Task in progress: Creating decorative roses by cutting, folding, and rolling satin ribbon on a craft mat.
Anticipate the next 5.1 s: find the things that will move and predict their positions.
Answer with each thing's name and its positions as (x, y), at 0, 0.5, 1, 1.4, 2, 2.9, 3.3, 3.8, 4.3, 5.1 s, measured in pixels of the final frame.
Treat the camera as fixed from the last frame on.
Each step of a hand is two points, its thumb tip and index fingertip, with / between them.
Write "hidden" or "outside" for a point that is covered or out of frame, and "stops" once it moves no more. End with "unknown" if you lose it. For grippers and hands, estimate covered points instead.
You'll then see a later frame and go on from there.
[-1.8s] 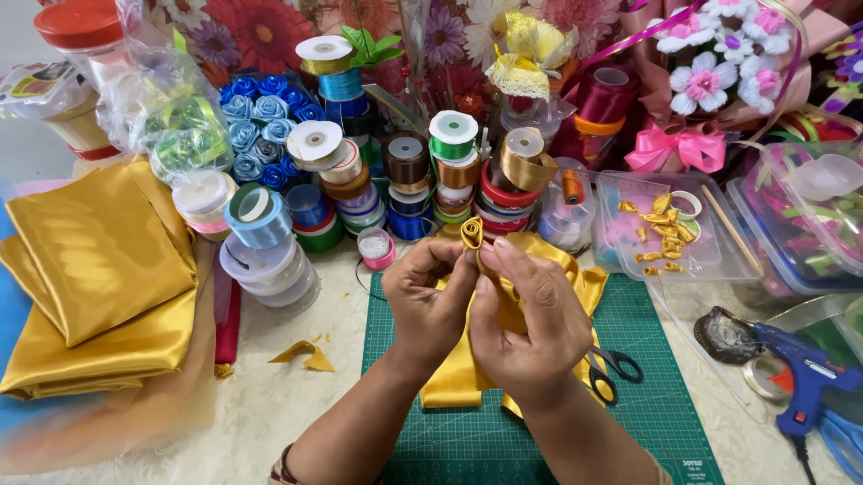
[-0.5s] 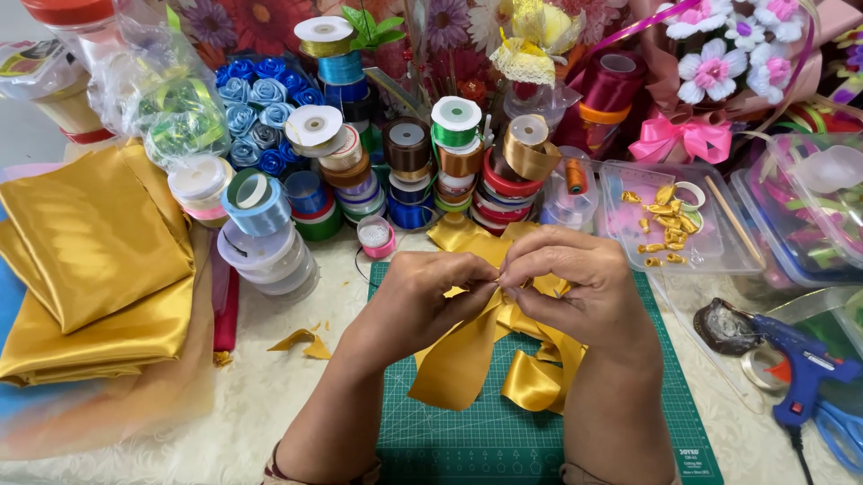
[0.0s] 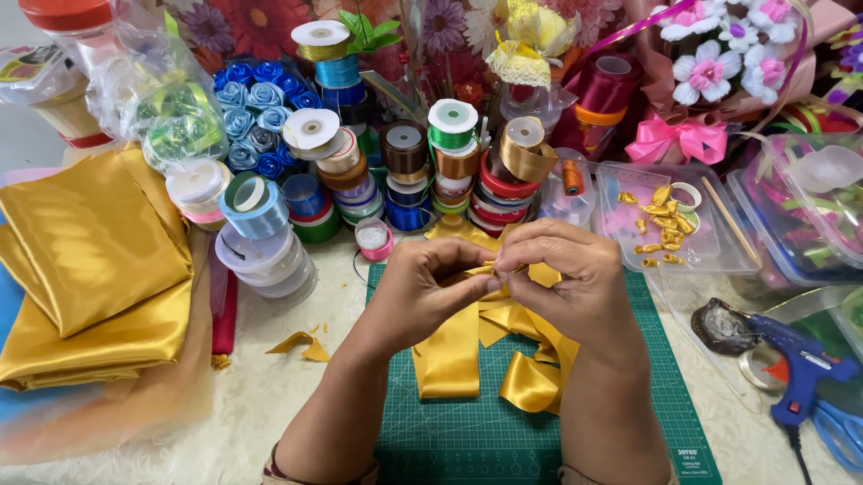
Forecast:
gold satin ribbon rose with tail: (488, 272) (499, 277) (501, 280) (500, 281) (508, 283) (480, 276) (456, 251) (442, 245) (437, 225) (499, 276)
left hand: (504, 287)/(506, 267) (499, 269)/(501, 264) (495, 274)/(500, 268) (494, 271)/(497, 265) (498, 274)/(503, 270) (461, 270)/(465, 261) (441, 256)/(438, 250) (425, 249)/(423, 242) (426, 231)/(429, 227) (486, 270)/(487, 262)
right hand: (499, 265)/(495, 269) (501, 275)/(496, 267) (516, 275)/(511, 266) (513, 291)/(509, 267) (497, 302)/(502, 258) (740, 259)/(742, 249) (666, 253)/(666, 244) (593, 184)/(587, 173) (573, 176)/(575, 184) (558, 282)/(544, 270)

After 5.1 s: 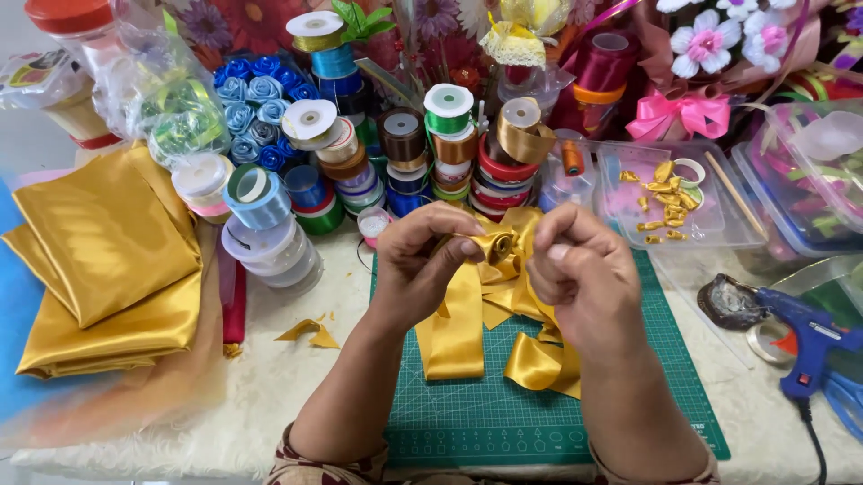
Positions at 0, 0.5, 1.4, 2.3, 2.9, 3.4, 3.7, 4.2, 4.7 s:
gold satin ribbon rose with tail: (495, 245) (506, 239) (514, 234) (511, 243) (485, 208) (492, 211) stops
sewing needle with orange thread: hidden hidden hidden (526, 240) (499, 216) (499, 222) stops
left hand: (482, 240)/(483, 233) (493, 232)/(499, 231) (498, 232)/(503, 238) (498, 228)/(502, 229) (476, 211)/(485, 210) (481, 216)/(492, 216) (481, 215)/(491, 218) (484, 222)/(494, 224) (483, 223)/(491, 228)
right hand: (553, 250)/(540, 239) (524, 251)/(512, 240) (522, 238)/(510, 221) (527, 242)/(523, 238) (513, 218)/(497, 210) (505, 222)/(499, 216) (504, 224)/(498, 219) (506, 224)/(502, 224) (504, 234)/(512, 222)

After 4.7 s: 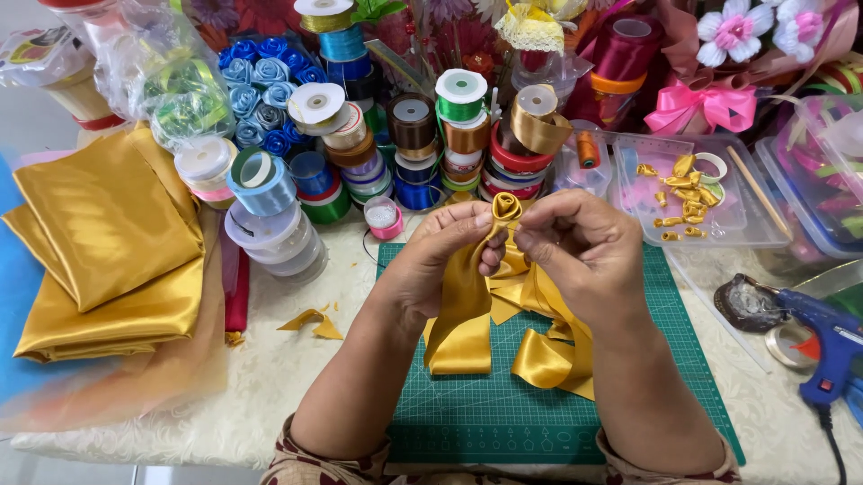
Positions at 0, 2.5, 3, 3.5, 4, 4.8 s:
gold satin ribbon rose with tail: (503, 213) (349, 142) (486, 197) (493, 199) (506, 213) (513, 213)
sewing needle with orange thread: (516, 224) hidden (494, 209) (498, 215) (506, 227) (501, 222)
left hand: (495, 219)/(503, 225) (344, 151)/(355, 155) (475, 203)/(487, 209) (484, 206)/(498, 210) (497, 218)/(508, 223) (506, 222)/(508, 222)
right hand: (516, 232)/(525, 220) outside/(828, 310) (510, 214)/(497, 209) (507, 215)/(498, 211) (508, 225)/(515, 225) (507, 220)/(509, 219)

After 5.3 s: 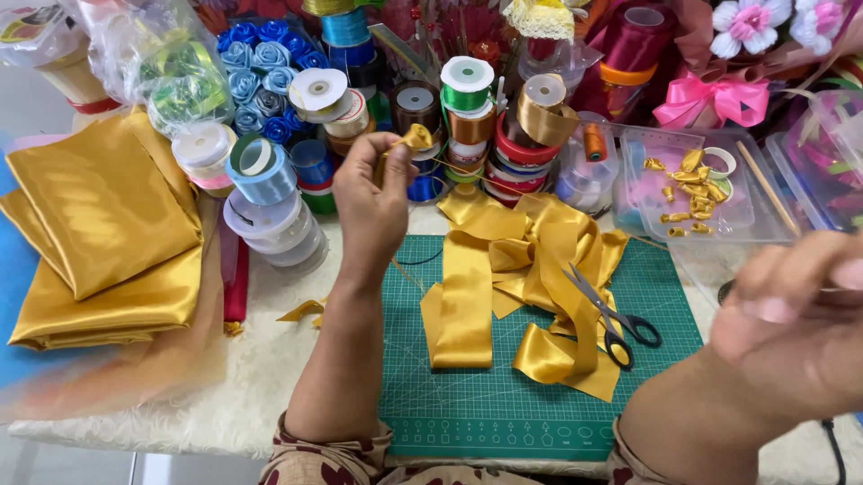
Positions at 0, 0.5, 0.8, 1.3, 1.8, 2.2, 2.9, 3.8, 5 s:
gold satin ribbon rose with tail: (415, 139) (318, 126) (421, 150) (474, 173) (506, 220) (497, 207) (498, 179) (487, 172) (512, 189)
sewing needle with orange thread: hidden hidden hidden (485, 202) hidden hidden (502, 196) (496, 201) hidden
left hand: (404, 146)/(408, 148) (303, 135)/(313, 134) (406, 155)/(412, 155) (459, 174)/(463, 173) (494, 216)/(496, 220) (495, 220)/(500, 218) (485, 181)/(485, 181) (473, 175)/(474, 175) (496, 193)/(501, 186)
right hand: outside/(844, 276) (837, 208)/(837, 218) (538, 242)/(528, 241) (494, 214)/(477, 213) (513, 201)/(490, 202) (507, 210)/(512, 214) (519, 199)/(502, 197) (505, 211)/(501, 209) (555, 217)/(547, 228)

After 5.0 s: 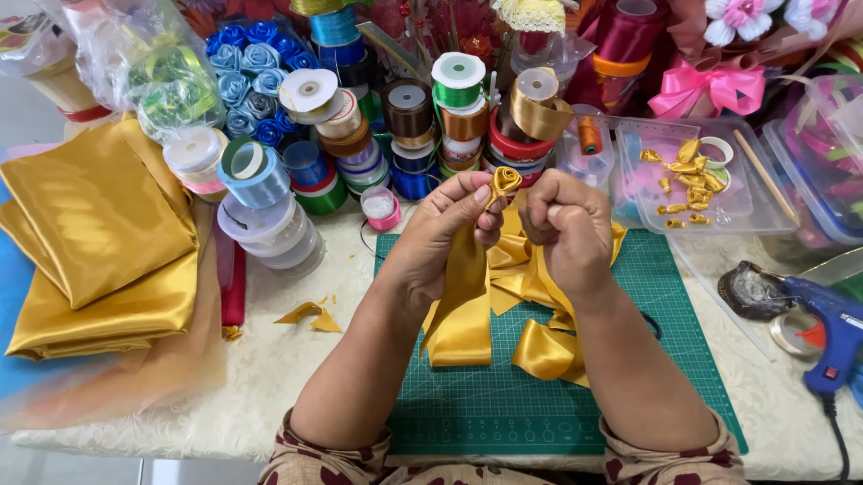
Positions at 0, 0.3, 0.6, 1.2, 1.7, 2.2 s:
gold satin ribbon rose with tail: (503, 185) (489, 182) (514, 220) (528, 221) (522, 200) (491, 173)
left hand: (487, 189)/(493, 182) (473, 186)/(479, 180) (494, 216)/(502, 211) (520, 239)/(523, 232) (502, 203)/(509, 187) (478, 177)/(484, 182)
right hand: (547, 212)/(539, 223) (515, 201)/(508, 212) (516, 190)/(515, 190) (535, 195)/(531, 201) (498, 214)/(494, 209) (501, 198)/(496, 197)

